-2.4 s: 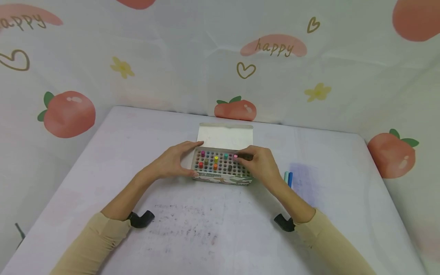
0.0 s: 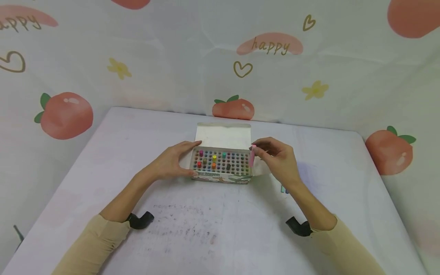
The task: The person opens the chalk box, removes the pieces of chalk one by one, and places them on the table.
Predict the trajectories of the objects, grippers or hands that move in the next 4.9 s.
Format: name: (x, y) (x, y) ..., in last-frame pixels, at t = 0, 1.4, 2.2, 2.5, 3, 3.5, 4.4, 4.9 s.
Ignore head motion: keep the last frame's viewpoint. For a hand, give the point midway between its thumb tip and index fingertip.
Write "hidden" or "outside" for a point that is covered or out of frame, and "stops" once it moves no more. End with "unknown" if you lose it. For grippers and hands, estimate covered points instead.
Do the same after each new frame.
pink chalk stick: (252, 156) (283, 177) (280, 180) (271, 181) stops
right hand: (252, 148) (284, 166) (282, 169) (283, 169) (286, 161) (274, 157) (241, 160) (231, 166)

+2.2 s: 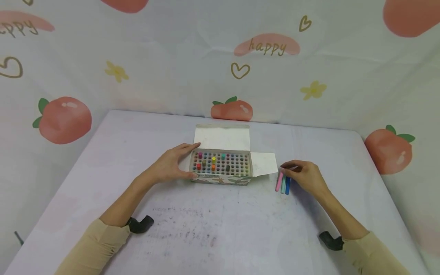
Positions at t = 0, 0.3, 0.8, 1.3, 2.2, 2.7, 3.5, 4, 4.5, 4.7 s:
pink chalk stick: (279, 181) (269, 182) stops
right hand: (281, 170) (283, 169) (286, 161) (273, 158) (240, 161) (230, 168) (225, 169) (226, 168) (227, 163) (230, 159)

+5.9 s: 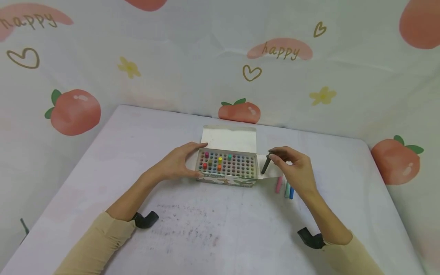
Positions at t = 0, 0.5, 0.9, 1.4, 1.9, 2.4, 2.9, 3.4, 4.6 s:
black chalk stick: (265, 165) (278, 169) (285, 176) (295, 182) (302, 188) (302, 192) (297, 186) stops
right hand: (270, 155) (281, 160) (288, 165) (297, 172) (304, 177) (303, 179) (304, 180) (301, 172) (254, 154)

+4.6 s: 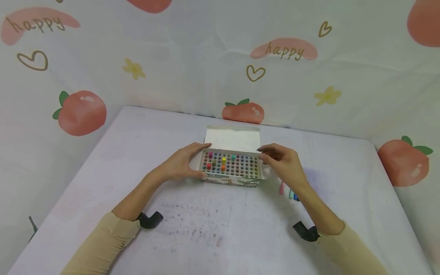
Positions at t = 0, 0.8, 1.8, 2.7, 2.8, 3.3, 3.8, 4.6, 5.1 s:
teal chalk stick: (234, 158) (234, 158) (234, 157) (233, 155) (234, 154) (240, 152) (255, 153) (283, 158) (291, 164)
right hand: (258, 154) (238, 156) (231, 159) (231, 154) (232, 153) (239, 147) (257, 147) (288, 150) (297, 155)

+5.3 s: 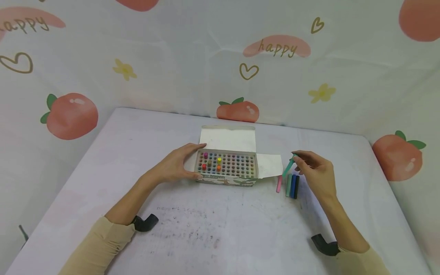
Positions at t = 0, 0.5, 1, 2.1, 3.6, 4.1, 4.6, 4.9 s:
teal chalk stick: (289, 167) (291, 176) (291, 185) (292, 180) stops
right hand: (294, 157) (295, 165) (291, 171) (291, 172) (253, 158) (234, 159) (225, 157) (220, 159)

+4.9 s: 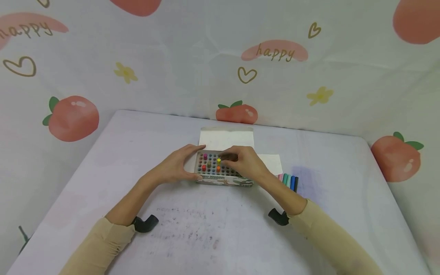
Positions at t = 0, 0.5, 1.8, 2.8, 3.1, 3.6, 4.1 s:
yellow chalk stick: (219, 161) (219, 161) (223, 154) (261, 156) (268, 160) (282, 168) (292, 177)
right hand: (218, 161) (216, 163) (223, 151) (265, 149) (274, 153) (288, 161) (297, 169)

